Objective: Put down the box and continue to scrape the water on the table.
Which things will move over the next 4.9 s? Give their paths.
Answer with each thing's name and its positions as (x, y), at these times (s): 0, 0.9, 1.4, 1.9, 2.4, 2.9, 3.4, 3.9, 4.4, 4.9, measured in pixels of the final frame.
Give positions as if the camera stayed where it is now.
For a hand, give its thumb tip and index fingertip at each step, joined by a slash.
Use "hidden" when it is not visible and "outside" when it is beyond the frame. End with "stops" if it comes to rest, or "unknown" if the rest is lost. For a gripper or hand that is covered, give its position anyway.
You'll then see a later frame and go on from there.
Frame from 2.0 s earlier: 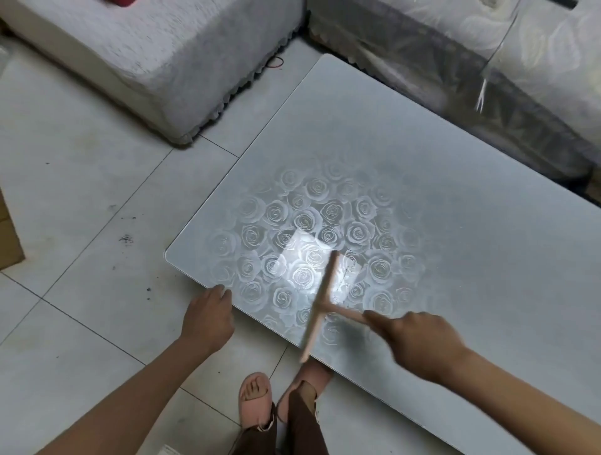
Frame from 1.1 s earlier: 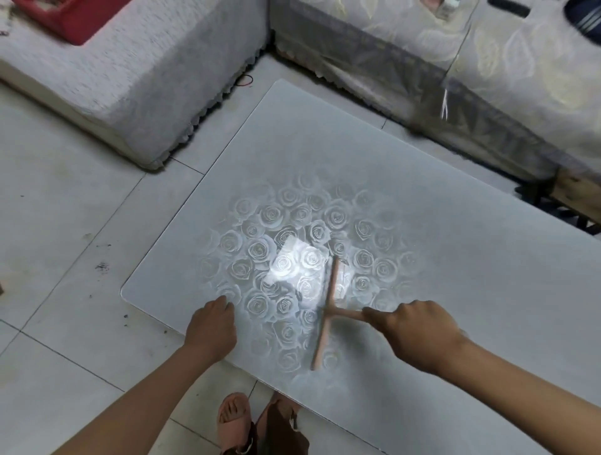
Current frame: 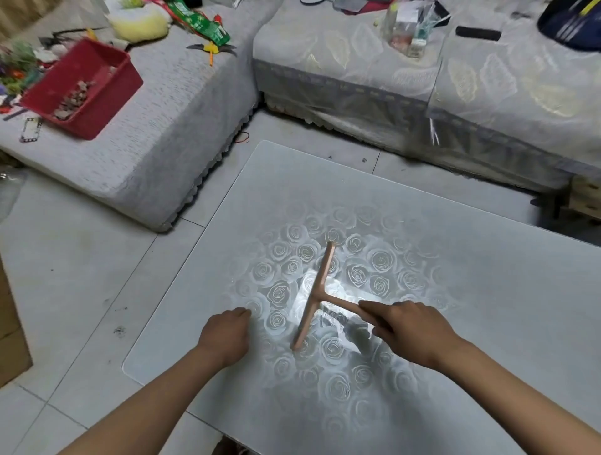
pink squeegee: (319, 295) (211, 231) (266, 223) (227, 207) (227, 180) (231, 181) (230, 178) (256, 185) (276, 198) (242, 160)
left hand: (239, 328)/(246, 315) (177, 260)/(181, 245) (205, 241)/(200, 227) (216, 210)/(221, 218) (216, 209)/(223, 219) (215, 209)/(222, 220) (220, 203)/(220, 207) (230, 193)/(231, 195) (236, 208)/(223, 196) (231, 208)/(240, 186)
right hand: (369, 320)/(358, 304) (246, 249)/(242, 239) (297, 233)/(299, 226) (257, 215)/(257, 210) (259, 179)/(257, 177) (262, 176)/(262, 175) (260, 180)/(258, 175) (285, 189)/(283, 182) (304, 205)/(307, 204) (271, 152)/(269, 156)

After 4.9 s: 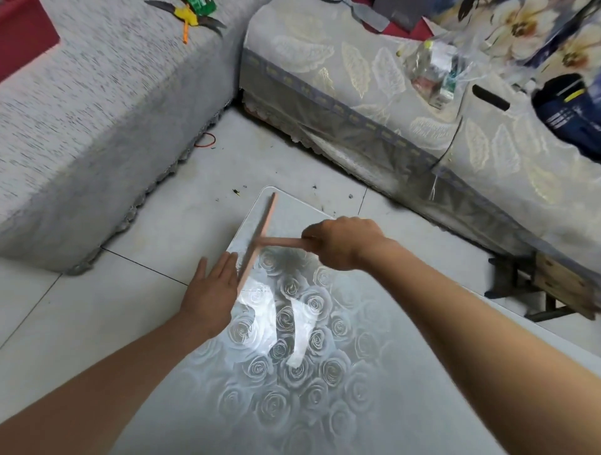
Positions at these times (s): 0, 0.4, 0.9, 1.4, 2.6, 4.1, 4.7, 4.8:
pink squeegee: (260, 241) (330, 262) (347, 273) (280, 301) (320, 359) (373, 387) (460, 356) (435, 331)
left hand: (223, 297)/(236, 259) (227, 291)/(236, 271) (229, 286)/(238, 270) (232, 289)/(240, 279) (191, 332)/(182, 318) (285, 387)/(273, 341) (352, 372)/(363, 322) (361, 367)/(363, 322)
right hand: (314, 240)/(303, 238) (377, 268)/(374, 268) (400, 298)/(389, 289) (340, 327)/(328, 309) (376, 388)/(354, 353) (439, 423)/(419, 385) (513, 392)/(493, 361) (480, 356)/(461, 335)

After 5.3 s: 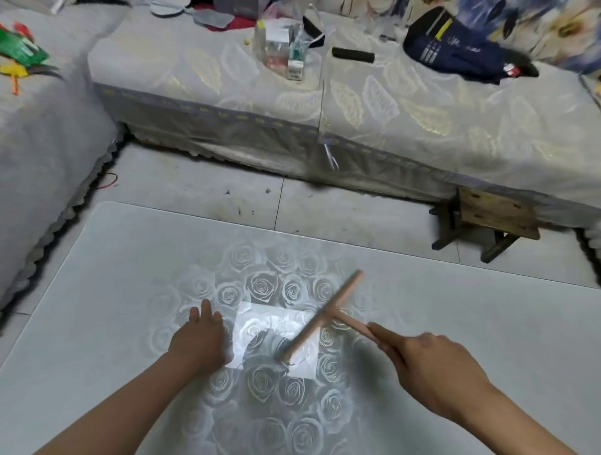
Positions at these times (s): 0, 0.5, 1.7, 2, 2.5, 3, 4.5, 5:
pink squeegee: (332, 311) (343, 288) (338, 270) (355, 340) (340, 412) (136, 439) outside outside
left hand: (223, 337)/(219, 306) (215, 337)/(216, 307) (212, 333)/(213, 307) (219, 330)/(217, 313) (192, 378)/(201, 339) (113, 437)/(126, 397) outside outside
right hand: (379, 338)/(364, 310) (390, 317)/(376, 296) (362, 314)/(352, 288) (381, 392)/(372, 350) outside/(364, 435) outside/(185, 438) outside outside

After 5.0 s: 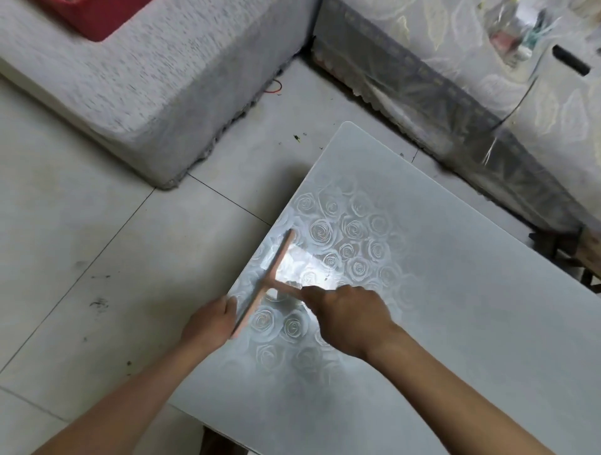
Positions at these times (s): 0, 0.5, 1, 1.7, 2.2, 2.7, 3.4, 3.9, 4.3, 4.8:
pink squeegee: (269, 281) (379, 319) (394, 340) (457, 392) (461, 419) (514, 443) outside outside outside outside
left hand: (230, 294)/(224, 314) (252, 302)/(235, 275) (330, 336)/(326, 310) (385, 407)/(370, 388) (401, 427)/(371, 391) outside/(346, 427) outside outside outside outside
right hand: (324, 301)/(301, 282) (419, 352)/(407, 333) (443, 387)/(429, 355) (504, 425)/(482, 397) outside/(486, 419) outside/(540, 450) outside outside outside outside

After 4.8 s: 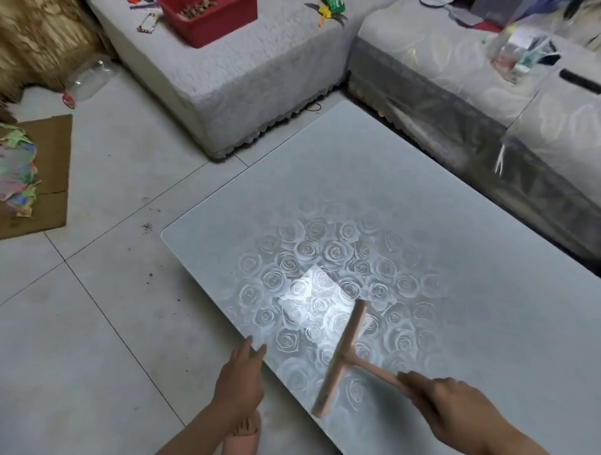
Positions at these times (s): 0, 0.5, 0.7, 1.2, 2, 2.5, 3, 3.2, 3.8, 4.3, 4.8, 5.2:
pink squeegee: (347, 356) (329, 322) (396, 335) (426, 305) (497, 250) (502, 245) (515, 255) (544, 221) (546, 243) (534, 238) (479, 171) (500, 190)
left hand: (253, 366)/(265, 334) (287, 387)/(292, 356) (292, 385)/(293, 350) (342, 354)/(341, 343) (397, 281)/(396, 274) (400, 238)/(414, 219) (432, 227)/(439, 207) (444, 221)/(439, 212) (443, 218)/(437, 215) (430, 222)/(439, 208) (411, 196)/(403, 185) (380, 190)/(386, 180)
right hand: (406, 385)/(392, 366) (381, 343)/(367, 327) (451, 374)/(430, 346) (467, 353)/(450, 323) (504, 284)/(495, 270) (510, 288)/(506, 272) (518, 292)/(516, 285) (556, 251)/(546, 246) (555, 274)/(555, 259) (542, 275)/(546, 260) (488, 201)/(482, 192) (521, 221)/(510, 191)

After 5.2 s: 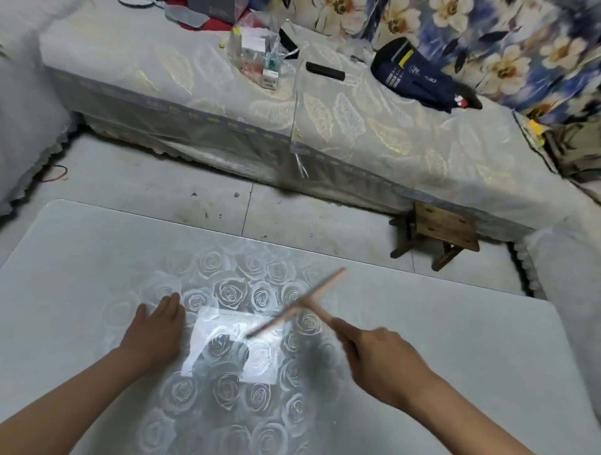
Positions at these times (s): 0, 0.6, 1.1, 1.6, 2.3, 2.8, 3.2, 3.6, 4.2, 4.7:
pink squeegee: (306, 301) (288, 296) (318, 312) (313, 308) (364, 384) (442, 427) (336, 349) outside outside outside
left hand: (175, 331)/(181, 299) (161, 328)/(181, 298) (170, 323)/(180, 298) (230, 315)/(231, 285) (279, 362)/(283, 324) (301, 431)/(299, 395) outside/(243, 424) outside outside outside
right hand: (344, 338)/(316, 301) (324, 309)/(299, 294) (351, 326)/(338, 325) (334, 354)/(321, 329) (376, 453)/(375, 389) outside (353, 399)/(343, 367) outside outside outside

